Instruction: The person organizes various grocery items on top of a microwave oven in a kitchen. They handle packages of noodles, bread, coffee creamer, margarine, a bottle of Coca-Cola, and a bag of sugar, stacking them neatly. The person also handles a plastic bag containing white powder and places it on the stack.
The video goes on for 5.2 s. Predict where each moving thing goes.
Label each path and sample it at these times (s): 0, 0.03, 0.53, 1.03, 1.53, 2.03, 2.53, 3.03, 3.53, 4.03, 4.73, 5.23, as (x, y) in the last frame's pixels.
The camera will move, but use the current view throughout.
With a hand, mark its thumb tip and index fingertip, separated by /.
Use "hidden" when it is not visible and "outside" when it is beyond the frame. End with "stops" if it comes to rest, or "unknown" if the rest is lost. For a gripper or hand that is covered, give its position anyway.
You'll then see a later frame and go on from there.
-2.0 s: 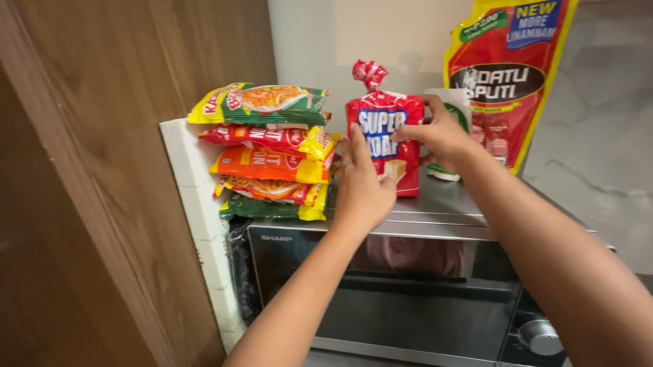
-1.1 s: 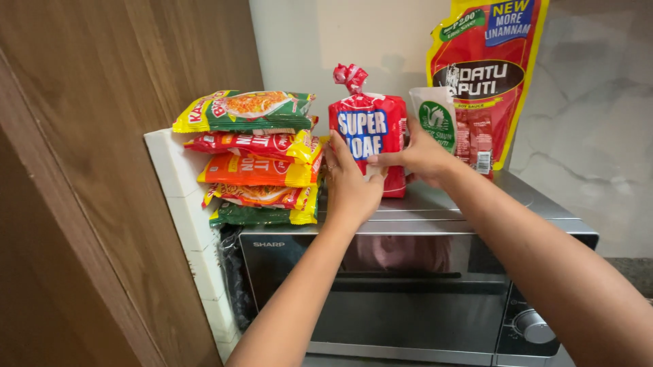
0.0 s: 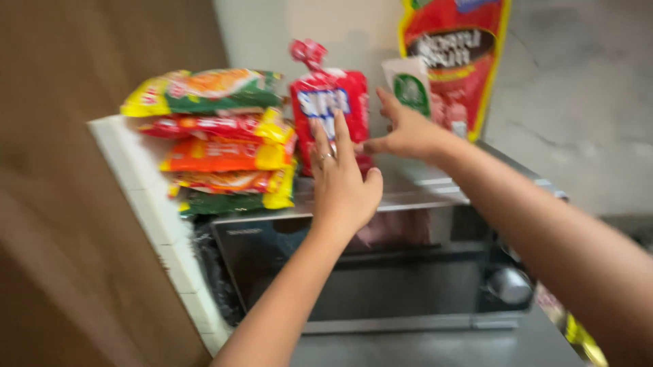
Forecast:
orange pasta packs with brown packet: hidden hidden outside outside outside outside outside outside outside (531, 153) (637, 172) (646, 207)
green and white vinegar pouch: (409, 92) (409, 92) (409, 92) (409, 92) (409, 92) (409, 92) (409, 92) (409, 92) (409, 92) (415, 102) (522, 52) (522, 52)
left hand: (373, 172)/(337, 112) (378, 176)/(344, 112) outside/(580, 319) unknown
right hand: (361, 151)/(377, 91) (366, 152)/(380, 91) outside outside outside outside outside outside outside (550, 134)/(539, 138) outside/(635, 155) (607, 153)/(560, 165)

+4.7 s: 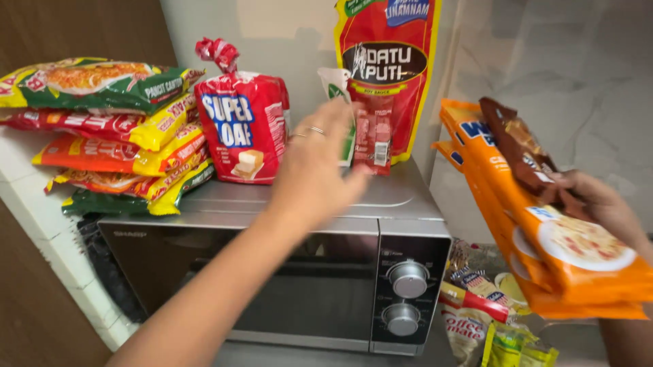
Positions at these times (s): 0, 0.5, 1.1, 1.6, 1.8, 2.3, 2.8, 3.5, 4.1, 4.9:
red Super Loaf bread bag: (244, 126) (244, 126) (244, 126) (244, 126) (244, 126) (244, 126) (241, 101) hidden (38, 281) (72, 314)
orange pasta packs with brown packet: (541, 209) (482, 262) (450, 265) (449, 309) (445, 293) (434, 214) (460, 168) (378, 196) (276, 166) (258, 192)
left hand: (364, 171)/(353, 110) (438, 216)/(468, 191) (384, 229)/(395, 189) (379, 244)/(394, 191) (375, 233)/(380, 162) (320, 116)/(255, 44) (301, 101)/(256, 50) (184, 4)/outside (77, 310)/outside (89, 343)/outside
right hand: (562, 183)/(542, 192) (473, 194)/(438, 198) (511, 206)/(476, 166) (410, 261)/(409, 174) (428, 232)/(395, 197) (431, 154)/(394, 130) (468, 149)/(438, 117) (378, 184)/(363, 139) (307, 168)/(286, 137) (325, 179)/(279, 154)

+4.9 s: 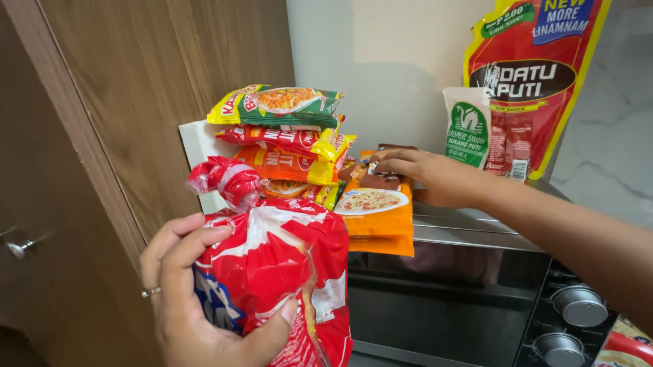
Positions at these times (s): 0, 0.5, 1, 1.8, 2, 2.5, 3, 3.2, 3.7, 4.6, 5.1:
red Super Loaf bread bag: (278, 280) (274, 286) (260, 298) (255, 366) (270, 349) (221, 343) stops
orange pasta packs with brown packet: (375, 202) (364, 207) (319, 183) stops
Coffee-mate creamer pouch: (624, 349) (624, 349) (624, 349) (624, 349) (624, 349) (624, 349) (624, 349) (624, 349) (624, 349) outside outside
left hand: (285, 304)/(224, 234) (280, 314)/(220, 239) (260, 327)/(201, 255) outside/(214, 354) outside/(239, 353) outside outside outside outside outside outside
right hand: (417, 195)/(380, 172) (408, 203)/(365, 169) (408, 204)/(409, 183) outside/(307, 366) outside/(284, 334) outside outside outside outside outside outside

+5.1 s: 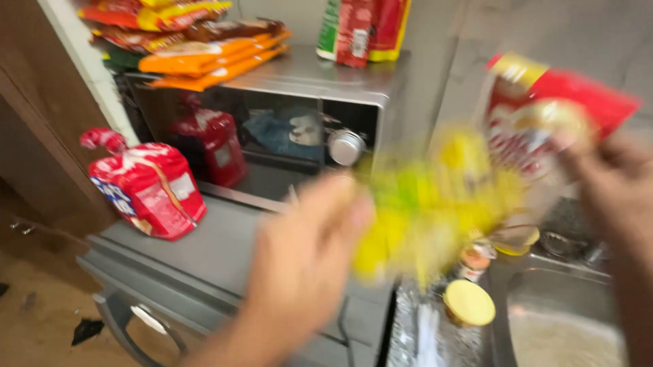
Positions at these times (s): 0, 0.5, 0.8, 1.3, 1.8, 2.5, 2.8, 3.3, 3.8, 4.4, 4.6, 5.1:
Coffee-mate creamer pouch: (541, 127) outside outside outside (316, 11) outside stops
yellow Magic Sarap seasoning sachets: (434, 209) outside outside outside outside outside outside (399, 9) outside (325, 22) hidden hidden
small red sachet pack: (355, 33) (355, 33) (355, 33) (355, 33) (355, 33) (355, 33) (355, 33) (347, 60) (282, 15) (291, 9) (296, 12) (298, 15)
left hand: (361, 211)/(364, 190) outside outside outside outside outside outside (343, 66)/(330, 60) (280, 30)/(259, 5) (302, 28)/(268, 5) (306, 30)/(273, 8) (306, 34)/(280, 13)
right hand: (559, 144)/(560, 138) outside outside (322, 6)/(332, 13) (320, 12)/(331, 15) (265, 23)/outside (349, 6)/outside (404, 25)/(412, 26) outside (341, 43)/(341, 35) (333, 52)/(337, 37) (398, 4)/(425, 9)

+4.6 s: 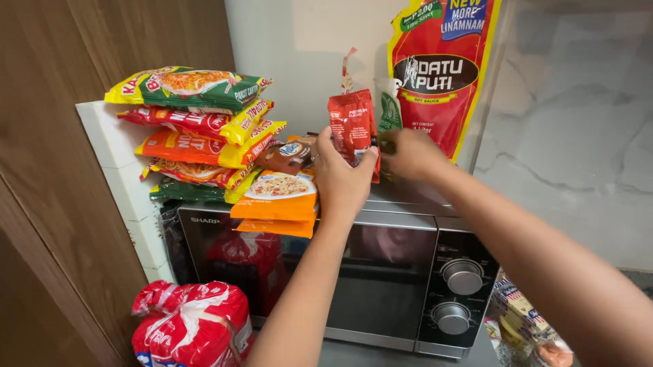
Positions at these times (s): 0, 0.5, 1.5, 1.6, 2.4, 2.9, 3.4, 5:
small red sachet pack: (354, 131) (357, 133) (355, 134) (353, 132) (358, 135) (430, 132) (408, 134) (428, 175)
left hand: (375, 151)/(330, 129) (378, 156)/(337, 133) (373, 154)/(334, 132) (373, 153)/(333, 131) (376, 158)/(332, 128) (381, 160)/(354, 132) (383, 170)/(371, 153) outside
right hand: (381, 159)/(380, 142) (445, 112)/(464, 112) (443, 104)/(455, 94) (410, 137)/(418, 132) (396, 153)/(391, 147) (433, 130)/(439, 116) (412, 135)/(425, 120) outside

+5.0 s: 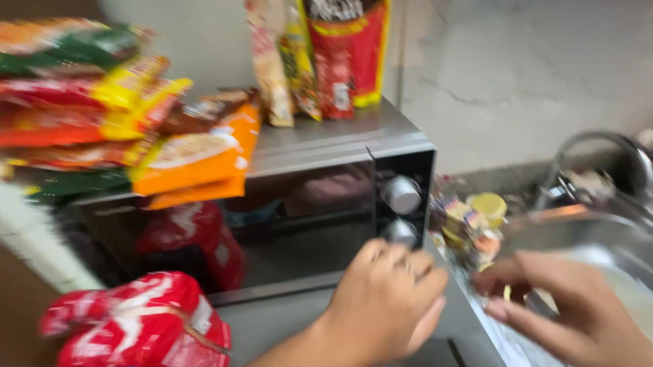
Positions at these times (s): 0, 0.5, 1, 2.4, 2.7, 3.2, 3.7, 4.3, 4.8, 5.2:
SkyFlakes cracker packs: (459, 214) (459, 214) (459, 214) (517, 178) (533, 213) (508, 290) (520, 299) (314, 338) (275, 360) (255, 349)
right hand: (491, 308)/(488, 294) outside (566, 252)/(556, 251) (521, 197)/(505, 177) (533, 259)/(507, 204) (530, 336)/(502, 288) (546, 307)/(489, 273) (333, 324)/(324, 339) (289, 358)/outside (274, 350)/(268, 356)

